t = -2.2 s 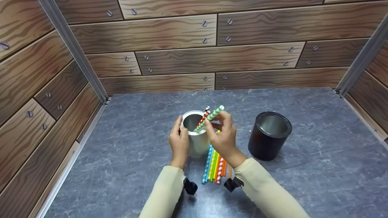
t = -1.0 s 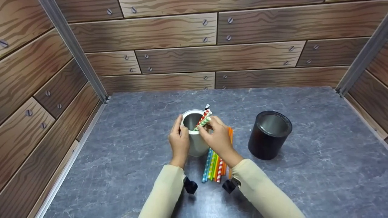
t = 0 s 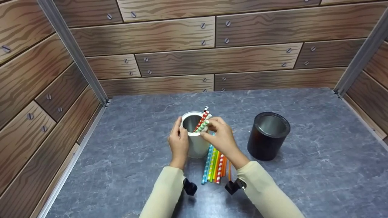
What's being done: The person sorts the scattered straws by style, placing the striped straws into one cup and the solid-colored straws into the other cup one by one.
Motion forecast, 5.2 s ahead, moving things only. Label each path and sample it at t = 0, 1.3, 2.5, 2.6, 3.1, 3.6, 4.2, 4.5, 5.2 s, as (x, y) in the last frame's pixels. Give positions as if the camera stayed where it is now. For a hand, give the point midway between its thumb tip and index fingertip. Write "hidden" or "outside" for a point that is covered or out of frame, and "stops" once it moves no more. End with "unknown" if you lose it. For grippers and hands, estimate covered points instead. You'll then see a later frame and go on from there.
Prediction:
pink and white striped straw: (221, 160) (222, 158) (227, 156) (228, 155) (230, 155) (230, 153) (228, 148) (228, 142) (227, 129)
right hand: (208, 131) (230, 144) (230, 147) (230, 146) (233, 145) (233, 144) (233, 137) (232, 131) (233, 117)

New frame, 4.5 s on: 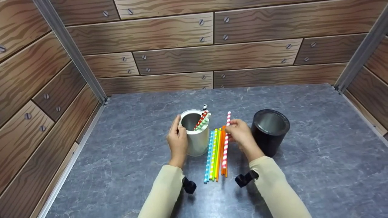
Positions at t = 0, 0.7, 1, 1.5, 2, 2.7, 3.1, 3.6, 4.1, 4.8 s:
pink and white striped straw: (227, 140) (226, 127) (226, 122) (227, 114) (225, 110) (217, 116) (214, 117) (211, 118) (207, 120) (203, 122)
right hand: (232, 129) (232, 115) (234, 110) (238, 104) (237, 106) (227, 114) (223, 116) (218, 119) (212, 121) (208, 123)

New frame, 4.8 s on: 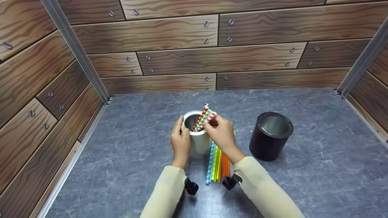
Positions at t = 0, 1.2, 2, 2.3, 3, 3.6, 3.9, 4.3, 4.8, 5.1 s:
right hand: (211, 124) (220, 121) (226, 131) (225, 138) (225, 143) (223, 145) (223, 146) (223, 147) stops

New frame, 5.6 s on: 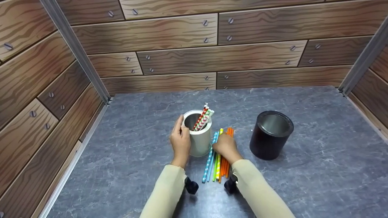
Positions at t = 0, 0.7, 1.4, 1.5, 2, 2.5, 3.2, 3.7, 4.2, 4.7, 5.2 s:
yellow and white striped straw: (219, 156) (222, 151) (222, 138) (222, 135) (225, 122) (231, 111) (222, 116) (213, 119) (210, 118) (203, 121) (203, 121)
right hand: (223, 146) (225, 142) (229, 127) (230, 124) (236, 114) (245, 108) (233, 116) (221, 120) (217, 119) stops

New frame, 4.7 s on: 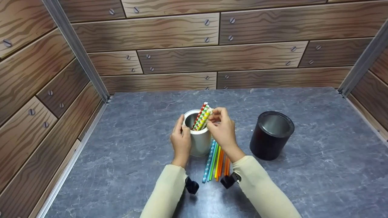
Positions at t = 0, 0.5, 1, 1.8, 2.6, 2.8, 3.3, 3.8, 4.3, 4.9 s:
blue and white striped straw: (210, 157) (210, 157) (210, 157) (210, 157) (210, 156) (211, 156) (216, 155) (222, 153) (224, 151) (223, 140)
right hand: (216, 120) (218, 119) (226, 120) (223, 138) (218, 147) (219, 149) (221, 148) (225, 146) (228, 143) (230, 132)

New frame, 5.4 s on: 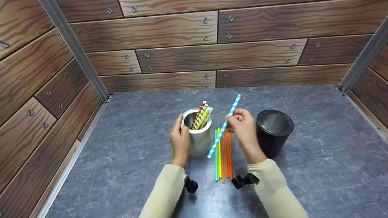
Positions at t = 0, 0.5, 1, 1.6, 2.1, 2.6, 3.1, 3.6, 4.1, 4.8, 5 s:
blue and white striped straw: (224, 126) (230, 110) (220, 109) (210, 116) (207, 118) (205, 121) stops
right hand: (234, 118) (241, 106) (229, 110) (216, 119) (211, 123) (210, 126) (209, 128) (213, 127) (220, 124) (236, 119) (243, 117)

